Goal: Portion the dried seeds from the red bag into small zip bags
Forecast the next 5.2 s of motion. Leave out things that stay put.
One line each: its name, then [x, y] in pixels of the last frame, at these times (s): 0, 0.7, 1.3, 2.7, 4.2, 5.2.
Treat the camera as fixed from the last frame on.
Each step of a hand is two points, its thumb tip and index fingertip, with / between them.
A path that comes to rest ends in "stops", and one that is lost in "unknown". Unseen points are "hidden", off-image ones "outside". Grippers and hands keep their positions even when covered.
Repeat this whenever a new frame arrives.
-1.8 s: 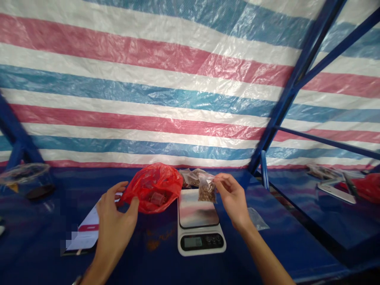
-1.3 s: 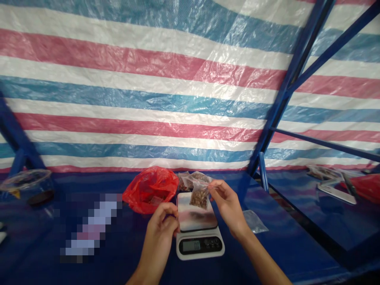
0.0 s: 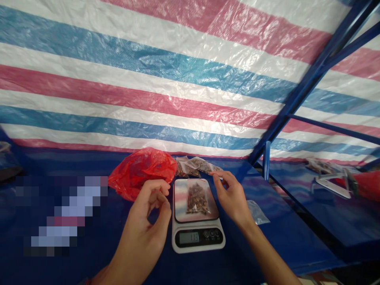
small zip bag of seeds: [197, 198] [198, 199] [147, 188] [160, 182] [197, 201] [158, 181]
left hand: [171, 197]/[171, 194] [179, 202]/[180, 200] [156, 182]/[161, 188] [155, 191]/[155, 169] [159, 197]/[162, 182] [155, 175]/[159, 178]
right hand: [215, 174]/[209, 175] [205, 179]/[202, 181] [156, 163]/[148, 163] [170, 168]/[171, 163] [215, 185]/[208, 180] [155, 161]/[152, 157]

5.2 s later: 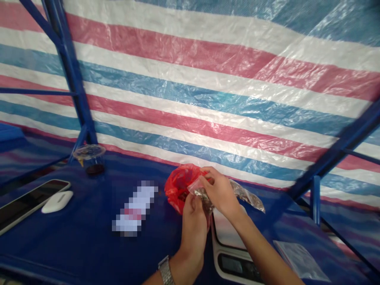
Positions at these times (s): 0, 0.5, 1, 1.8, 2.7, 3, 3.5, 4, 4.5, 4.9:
small zip bag of seeds: [202, 196] [192, 196] [195, 195] [230, 221] [230, 221] [230, 219] [222, 214] [224, 217] [227, 222] [228, 222]
left hand: [205, 190]/[204, 194] [188, 189]/[197, 197] [191, 192]/[198, 192] [207, 212]/[207, 194] [205, 213]/[206, 197] [207, 213]/[209, 198] [217, 201]/[216, 199] [221, 202]/[219, 203] [225, 205]/[224, 205] [225, 208]/[223, 207]
right hand: [202, 177]/[198, 173] [189, 178]/[184, 177] [193, 179]/[190, 177] [250, 206]/[243, 197] [243, 202]/[238, 199] [241, 202]/[237, 204] [234, 201]/[231, 192] [232, 203]/[231, 190] [231, 205]/[231, 194] [229, 208]/[231, 195]

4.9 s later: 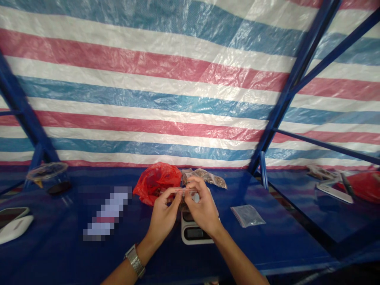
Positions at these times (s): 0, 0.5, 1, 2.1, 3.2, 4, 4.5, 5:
red plastic bag: [157, 182] [157, 182] [157, 182] [157, 182] [158, 183] [166, 184] [166, 181] [166, 188]
small zip bag of seeds: [185, 202] [214, 180] [222, 182] stops
empty clear zip bag: [248, 215] [248, 215] [248, 215] [207, 225] [132, 191] [139, 189] stops
left hand: [183, 192]/[185, 192] [169, 189]/[177, 181] [162, 189]/[168, 183] [215, 230]/[211, 208] [150, 186]/[143, 189] [151, 190]/[144, 186] [147, 195]/[144, 186] [142, 195]/[138, 187]
right hand: [186, 191]/[187, 181] [222, 173]/[226, 171] [229, 183]/[225, 176] [216, 223]/[221, 222] [165, 190]/[160, 192] [172, 198]/[170, 193] [166, 189]/[159, 180] [176, 191]/[171, 188]

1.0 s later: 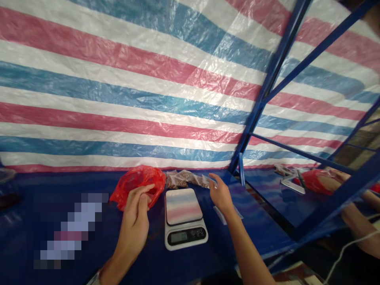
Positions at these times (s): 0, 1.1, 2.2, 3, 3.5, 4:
red plastic bag: [138, 184] [138, 184] [138, 187] [148, 188] [145, 185] [145, 193]
empty clear zip bag: [222, 215] [192, 228] [106, 199] [115, 197] [115, 197] [112, 196]
left hand: [145, 194]/[152, 187] [199, 231]/[196, 209] [130, 191]/[122, 196] [132, 196]/[123, 192] [127, 202]/[123, 192] [120, 203]/[115, 194]
right hand: [212, 183]/[208, 177] [200, 224]/[205, 223] [148, 195]/[141, 197] [155, 203]/[154, 198] [148, 193]/[141, 184] [160, 195]/[154, 192]

